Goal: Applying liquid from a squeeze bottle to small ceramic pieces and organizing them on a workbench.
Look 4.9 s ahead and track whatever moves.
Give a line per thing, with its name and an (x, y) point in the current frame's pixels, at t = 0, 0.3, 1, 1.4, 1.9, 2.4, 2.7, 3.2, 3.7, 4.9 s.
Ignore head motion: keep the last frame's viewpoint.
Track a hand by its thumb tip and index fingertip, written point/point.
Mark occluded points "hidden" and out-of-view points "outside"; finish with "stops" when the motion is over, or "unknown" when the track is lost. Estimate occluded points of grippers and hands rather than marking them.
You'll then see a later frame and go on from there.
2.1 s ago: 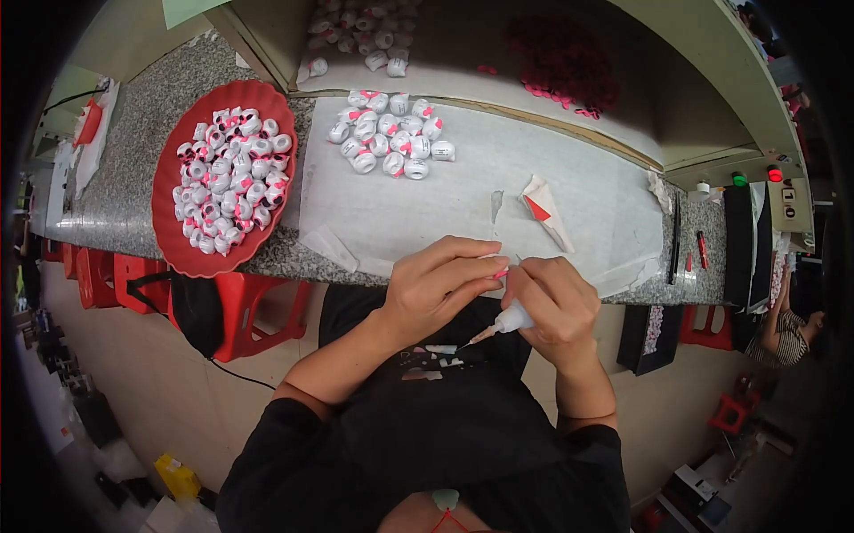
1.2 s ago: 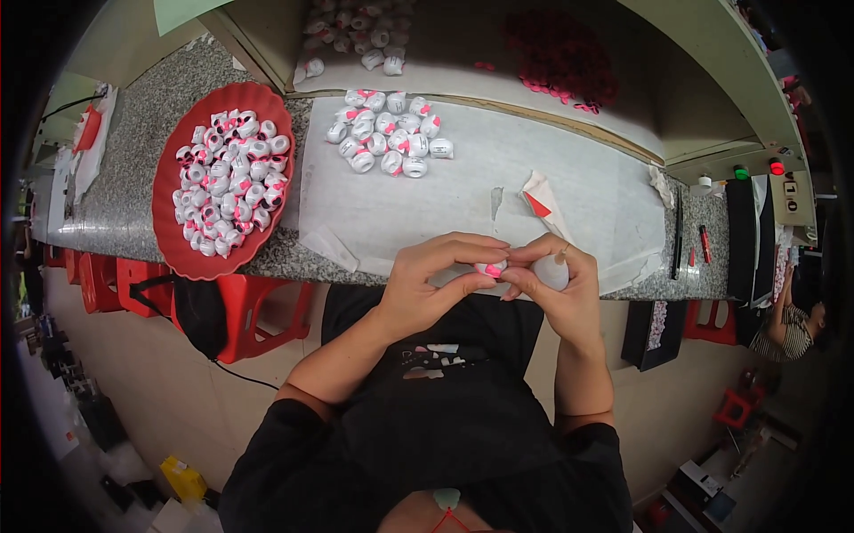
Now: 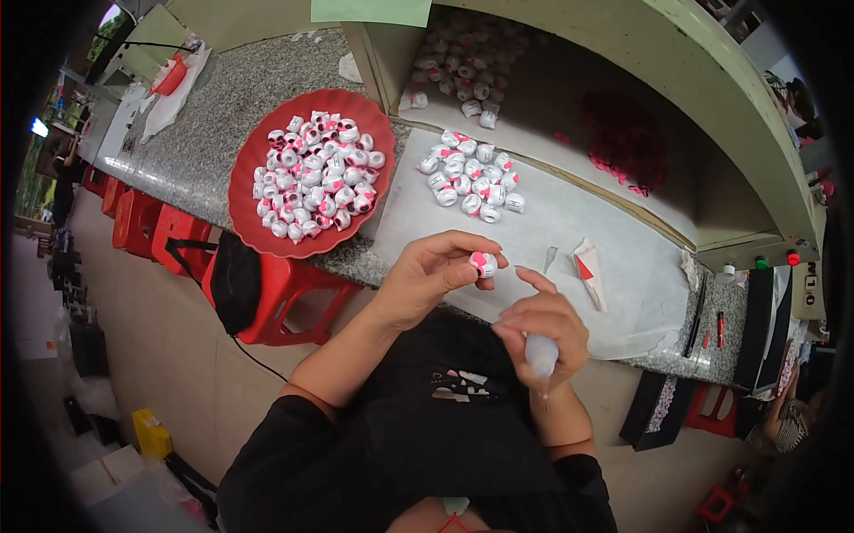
translucent squeeze bottle: (540, 356) (488, 381) (471, 393) (466, 385) (528, 361) (596, 291) (598, 301) (642, 317) (586, 353) (579, 362)
white and pink ceramic piece: (483, 264) (490, 265) (485, 282) (484, 289) (443, 257) hidden hidden hidden hidden hidden
white and pink ceramic piece: (515, 203) (515, 203) (515, 203) (515, 203) (515, 203) (515, 203) (530, 206) (529, 266) (524, 281) (532, 291)
left hand: (475, 272)/(492, 251) (488, 281)/(500, 254) (483, 295)/(488, 272) (489, 300)/(489, 284) (451, 273)/(446, 247) (471, 212)/(486, 192) (521, 217)/(540, 205) (528, 279)/(539, 258) (518, 296)/(528, 262) (522, 308)/(533, 273)
right hand: (493, 325)/(514, 325) (450, 353)/(469, 346) (443, 361)/(465, 353) (446, 353)/(463, 348) (490, 335)/(509, 333) (582, 301)/(600, 275) (591, 309)/(598, 283) (640, 332)/(654, 313) (547, 362)/(604, 350) (542, 374)/(595, 359)

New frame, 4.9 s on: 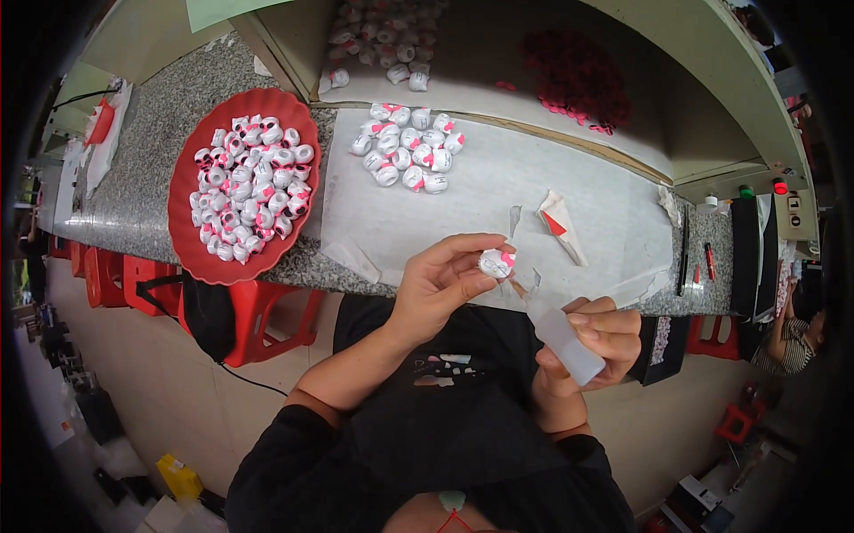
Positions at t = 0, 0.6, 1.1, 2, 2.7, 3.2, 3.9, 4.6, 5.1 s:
translucent squeeze bottle: (563, 341) (566, 335) (562, 333) (556, 100) (550, 248) (569, 264) (563, 285) (552, 300) (549, 297)
white and pink ceramic piece: (498, 263) (496, 263) (495, 263) (440, 210) (501, 233) (504, 271) (506, 269) (510, 298) (508, 288)
small pink insert: hidden hidden hidden hidden (513, 232) (521, 266) (513, 274) (515, 302) (513, 291)
left hand: (490, 284)/(495, 242) (490, 286)/(500, 244) (489, 285)/(502, 248) (439, 234)/(430, 190) (496, 253)/(493, 211) (498, 295)/(498, 247) (495, 285)/(510, 256) (498, 305)/(509, 294) (493, 301)/(507, 276)
right hand: (523, 361)/(581, 334) (527, 349)/(582, 326) (522, 349)/(578, 323) (541, 111)/(546, 93) (519, 249)/(525, 240) (535, 269)/(535, 262) (519, 283)/(527, 278) (505, 313)/(515, 286) (505, 304)/(513, 274)

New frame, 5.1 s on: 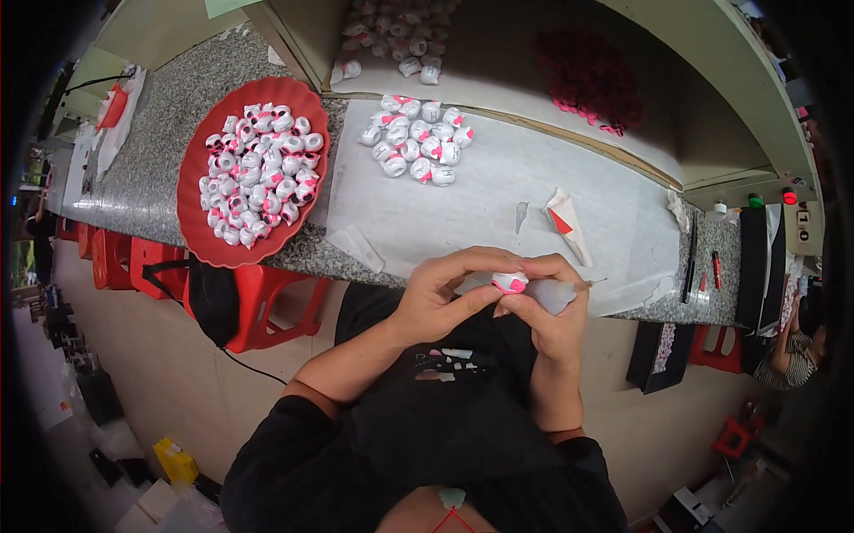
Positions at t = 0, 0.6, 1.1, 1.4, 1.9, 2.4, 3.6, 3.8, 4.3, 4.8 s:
translucent squeeze bottle: (551, 293) (550, 298) (560, 256) (586, 253) (647, 295) (588, 344) (582, 344) (581, 344) (583, 335) (575, 96)
white and pink ceramic piece: (443, 175) (443, 175) (443, 175) (445, 174) (514, 233) (518, 255) (518, 256) (520, 262) (513, 254) (444, 214)
left hand: (494, 294)/(509, 269) (494, 300)/(505, 278) (323, 185)/(307, 156) (442, 190)/(458, 177) (510, 249)/(509, 201) (509, 274)/(513, 231) (510, 278)/(513, 235) (511, 284)/(516, 243) (504, 276)/(511, 242) (444, 237)/(435, 195)
right hand: (506, 297)/(515, 268) (506, 300)/(513, 271) (525, 261)/(540, 214) (577, 267)/(583, 240) (641, 306)/(660, 290) (545, 351)/(605, 337) unknown

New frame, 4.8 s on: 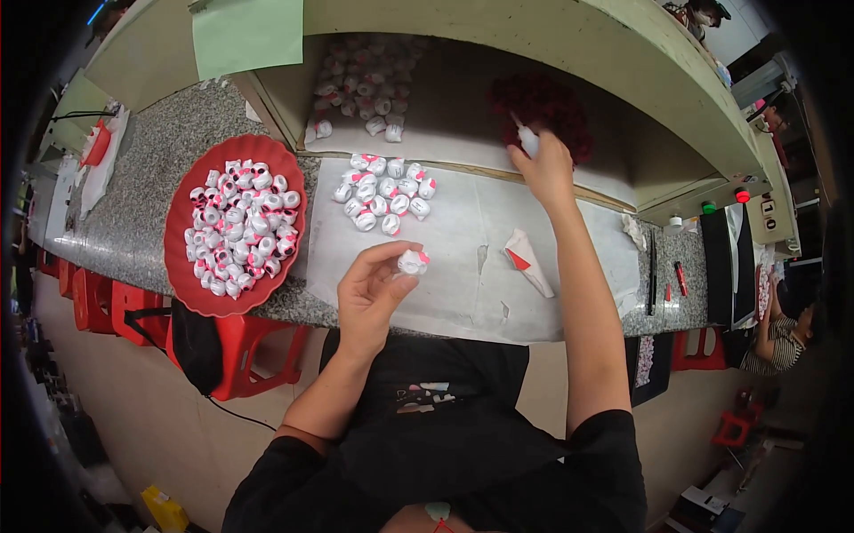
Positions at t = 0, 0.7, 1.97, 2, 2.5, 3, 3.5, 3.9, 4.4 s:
translucent squeeze bottle: (528, 140) (534, 271) (535, 339) (535, 343) (516, 378) (527, 385) (519, 402) (523, 383) (493, 322)
white and pink ceramic piece: (414, 263) (468, 262) (504, 349) (504, 356) (490, 415) (490, 409) (476, 429) (476, 417) (437, 337)
small pink insert: hidden (488, 262) (510, 349) (510, 355) (494, 408) (496, 406) (482, 426) (485, 414) (443, 335)
left hand: (414, 283)/(404, 246) (462, 283)/(457, 244) (487, 360)/(501, 332) (488, 367)/(503, 340) (478, 415)/(487, 397) (473, 411)/(488, 388) (464, 430)/(477, 416) (465, 427)/(477, 409) (426, 346)/(431, 332)
right hand: (521, 149)/(530, 134) (502, 266)/(505, 264) (501, 359)/(510, 331) (502, 367)/(511, 339) (485, 419)/(496, 397) (485, 415)/(498, 396) (471, 433)/(486, 416) (475, 421)/(487, 401) (463, 362)/(472, 323)

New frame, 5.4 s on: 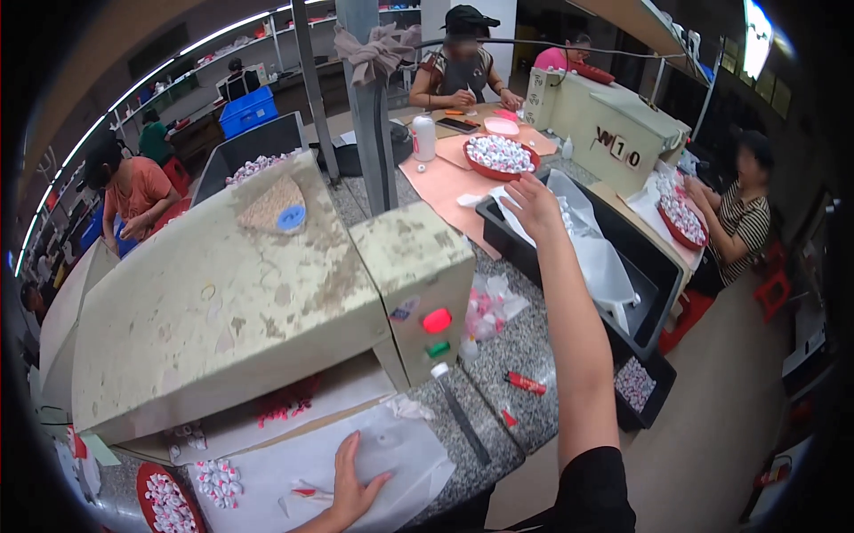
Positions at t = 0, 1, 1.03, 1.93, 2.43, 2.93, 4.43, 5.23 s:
red scalloped bowl: (500, 159) (504, 163) (504, 163) (496, 159) (448, 177) (525, 164) (207, 468) (201, 477)
heap of white and pink ceramic pieces: (500, 152) (503, 160) (503, 158) (495, 157) (456, 176) (525, 162) (219, 426) (209, 408)
left hand: (386, 475)/(361, 441) (396, 458)/(392, 438) (395, 459)/(392, 440) (389, 474)/(384, 456) (391, 470)/(387, 455) (387, 474)/(388, 460) (164, 476)/(167, 448) (155, 475)/(175, 464)
right hand: (525, 180)/(523, 176) (486, 157)/(488, 162) (488, 154)/(489, 159) (512, 192)/(511, 182) (453, 202)/(457, 196) (552, 219)/(550, 200) (237, 442)/(242, 444) (217, 436)/(225, 441)

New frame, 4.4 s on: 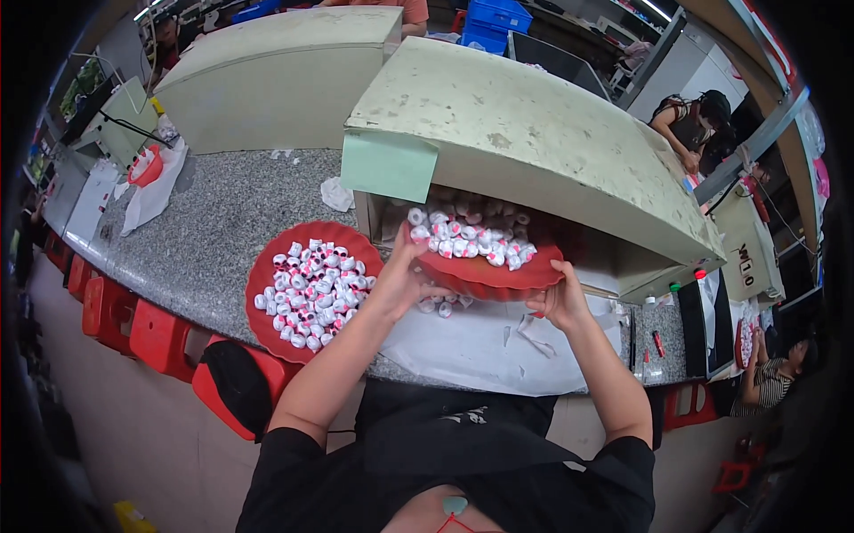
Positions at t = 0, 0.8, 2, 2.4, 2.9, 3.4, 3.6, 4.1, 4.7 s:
red scalloped bowl: (486, 265) (500, 270) (722, 240) (687, 218) hidden hidden hidden hidden hidden
heap of white and pink ceramic pieces: (471, 236) (464, 215) (464, 215) (464, 215) (464, 215) (464, 215) (464, 215) (452, 208) (441, 219)
left hand: (424, 248)/(417, 221) (436, 240)/(452, 244) (448, 364)/(456, 334) (435, 375)/(448, 347) (465, 361)/(477, 339) (380, 266)/(386, 248) (342, 294)/(343, 273) (383, 353)/(384, 337) (531, 235)/(536, 227)
right hand: (555, 261)/(530, 264) (583, 249)/(550, 254) (731, 271)/(729, 269) (695, 221)/(698, 226) (794, 318)/(796, 296) (400, 276)/(391, 261) (387, 269)/(376, 248) (445, 215)/(448, 194) (549, 190)/(556, 184)

